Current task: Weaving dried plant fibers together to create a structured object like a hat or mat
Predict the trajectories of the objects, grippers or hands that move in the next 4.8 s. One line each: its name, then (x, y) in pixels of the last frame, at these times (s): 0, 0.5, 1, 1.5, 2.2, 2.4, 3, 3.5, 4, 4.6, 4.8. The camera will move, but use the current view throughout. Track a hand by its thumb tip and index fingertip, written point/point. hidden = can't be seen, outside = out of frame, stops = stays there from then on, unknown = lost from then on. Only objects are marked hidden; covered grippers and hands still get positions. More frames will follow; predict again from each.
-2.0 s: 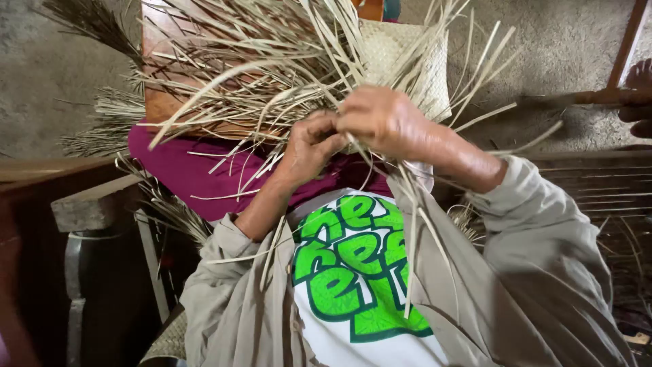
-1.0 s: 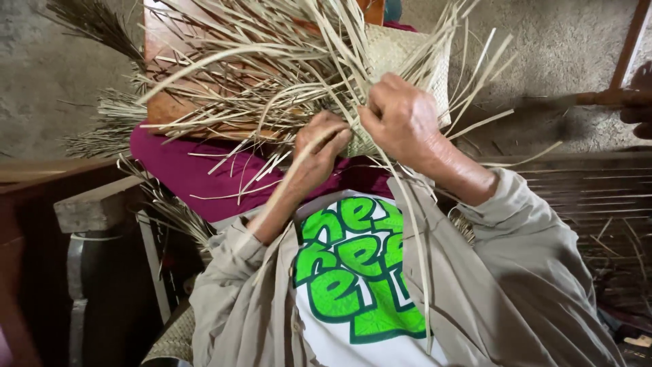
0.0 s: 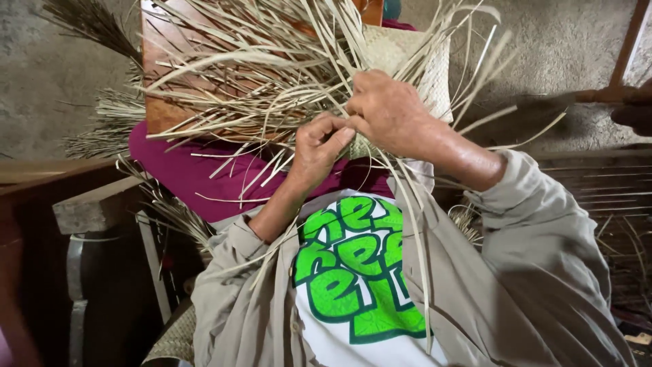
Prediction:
partly woven straw piece with loose strands: (363, 79) (363, 78) (362, 78) (363, 82) (361, 83) (362, 83) (362, 86) (365, 86) (366, 89) stops
left hand: (351, 130)/(353, 129) (351, 126)/(351, 128) (348, 123)/(350, 128) (356, 134)/(353, 135) (354, 135)/(354, 134) (357, 140)/(353, 136) (361, 133)/(353, 145) (361, 132)/(360, 135) (365, 132)/(361, 128) (362, 131)/(359, 131) (359, 130)/(358, 130)
right hand: (337, 123)/(358, 119) (346, 116)/(347, 117) (360, 140)/(364, 141) (363, 133)/(374, 127) (360, 138)/(361, 135) (349, 120)/(352, 122) (345, 69)/(352, 77) (357, 114)/(365, 119) (366, 138)/(367, 127) (372, 135)/(370, 119) (379, 134)/(372, 126)

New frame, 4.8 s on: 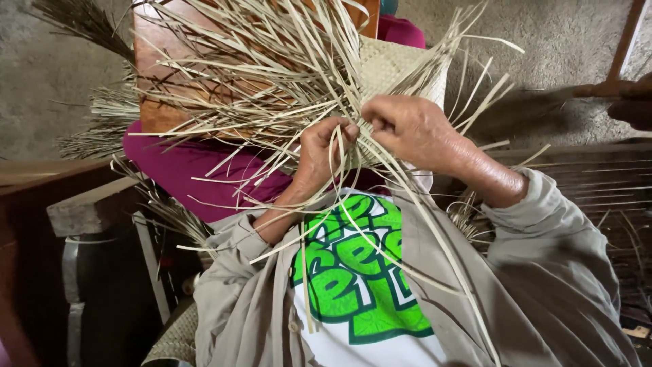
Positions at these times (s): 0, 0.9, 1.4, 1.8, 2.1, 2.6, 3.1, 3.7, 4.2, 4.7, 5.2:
left hand: (356, 127)/(355, 128) (358, 130)/(357, 133) (359, 122)/(353, 135) (362, 128)/(355, 131) (361, 123)/(349, 137) (366, 114)/(353, 135) (353, 125)/(350, 129) (351, 108)/(346, 120) (348, 132)/(341, 134) (342, 150)/(340, 148) (341, 149)/(342, 144)
right hand: (376, 131)/(369, 123) (361, 115)/(362, 118) (352, 115)/(358, 113) (345, 138)/(357, 138) (391, 102)/(346, 32) (344, 170)/(351, 162) (357, 123)/(347, 106) (303, 218)/(306, 207) (345, 155)/(372, 159) (347, 153)/(364, 150) (341, 162)/(338, 154)

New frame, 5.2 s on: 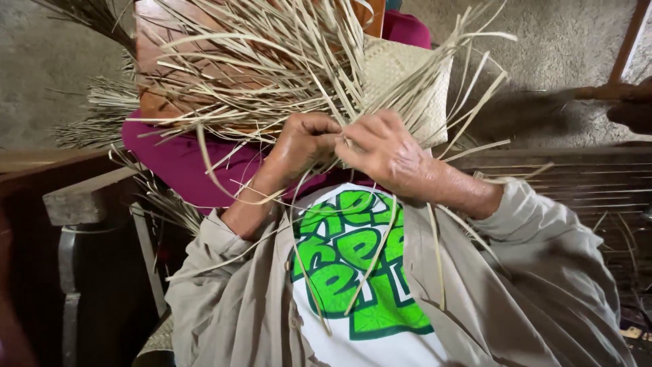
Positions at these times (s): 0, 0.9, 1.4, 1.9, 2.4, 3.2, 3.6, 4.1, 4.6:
left hand: (344, 145)/(346, 139) (347, 139)/(344, 138) (343, 131)/(346, 135) (343, 128)/(343, 136) (344, 127)/(348, 129) stops
right hand: (344, 157)/(342, 149) (348, 112)/(354, 113) (363, 94)/(372, 105) (362, 104)/(360, 108) (338, 121)/(345, 125) (354, 131)/(355, 122) (342, 117)/(345, 116) (362, 136)/(365, 132) (356, 138)/(352, 137)

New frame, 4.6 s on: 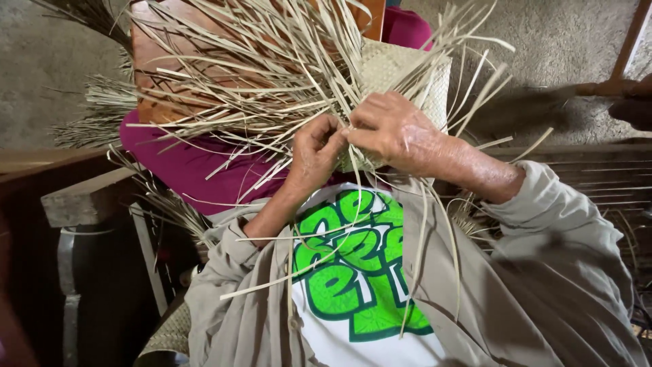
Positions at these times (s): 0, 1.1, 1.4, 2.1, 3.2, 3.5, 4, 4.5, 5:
partly woven straw piece with loose strands: (363, 89) (364, 92) (367, 90) (366, 93) (347, 84) stops
left hand: (350, 131)/(344, 135) (357, 139)/(351, 148) (360, 137)/(354, 139) (361, 121)/(356, 134) (350, 136)/(340, 142) (346, 127)/(337, 148) (353, 129)/(347, 133) (352, 126)/(346, 141) (354, 122)/(347, 121)
right hand: (358, 138)/(353, 138) (346, 86)/(354, 97) (357, 127)/(363, 120) (367, 136)/(370, 129) (323, 115)/(331, 110) (336, 102)/(346, 108) (342, 115)/(351, 113) (356, 148)/(358, 138) (355, 132)/(346, 123)

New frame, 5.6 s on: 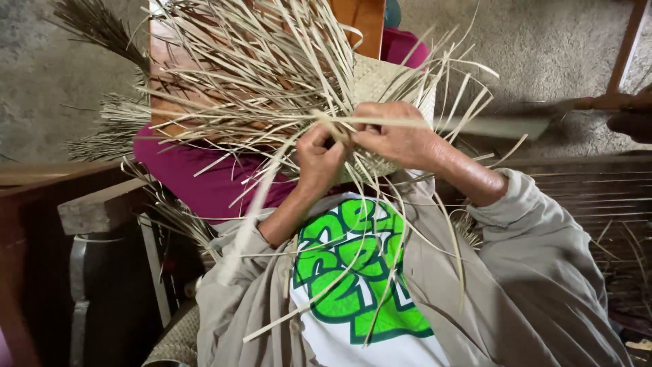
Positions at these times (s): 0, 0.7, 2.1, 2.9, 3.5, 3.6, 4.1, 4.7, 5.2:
left hand: (349, 135)/(347, 145) (336, 114)/(342, 137) (345, 153)/(341, 151) (331, 155)/(332, 146) (351, 160)/(346, 156) (348, 161)/(340, 160) (349, 155)/(350, 154) (350, 152)/(349, 143) (345, 149)/(349, 149)
right hand: (352, 140)/(358, 134) (339, 185)/(354, 172) (343, 163)/(341, 156) (327, 141)/(324, 139) (331, 138)/(329, 138) (330, 134)/(327, 136) (346, 133)/(336, 132) (344, 149)/(350, 148) (355, 127)/(366, 136)

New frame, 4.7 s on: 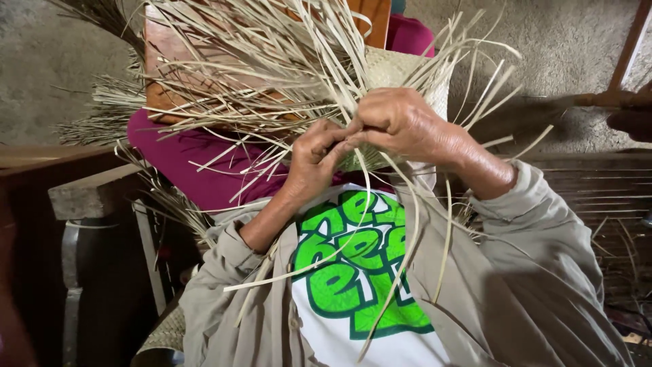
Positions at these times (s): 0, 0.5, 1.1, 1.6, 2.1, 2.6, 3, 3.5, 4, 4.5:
left hand: (355, 144)/(355, 134) (350, 140)/(355, 140) (354, 138)/(353, 138) (351, 135)/(353, 138) (356, 138)/(351, 148) (354, 137)/(352, 144) (364, 144)/(356, 149) (362, 141)/(355, 145) (348, 132)/(350, 143) (361, 134)/(356, 147)
right hand: (349, 140)/(356, 139) (361, 117)/(371, 127) (357, 135)/(364, 136) (343, 125)/(353, 124) (369, 146)/(373, 146) (354, 150)/(356, 144) (341, 128)/(346, 129) (356, 126)/(355, 123) (356, 147)/(360, 145) (377, 135)/(379, 127)

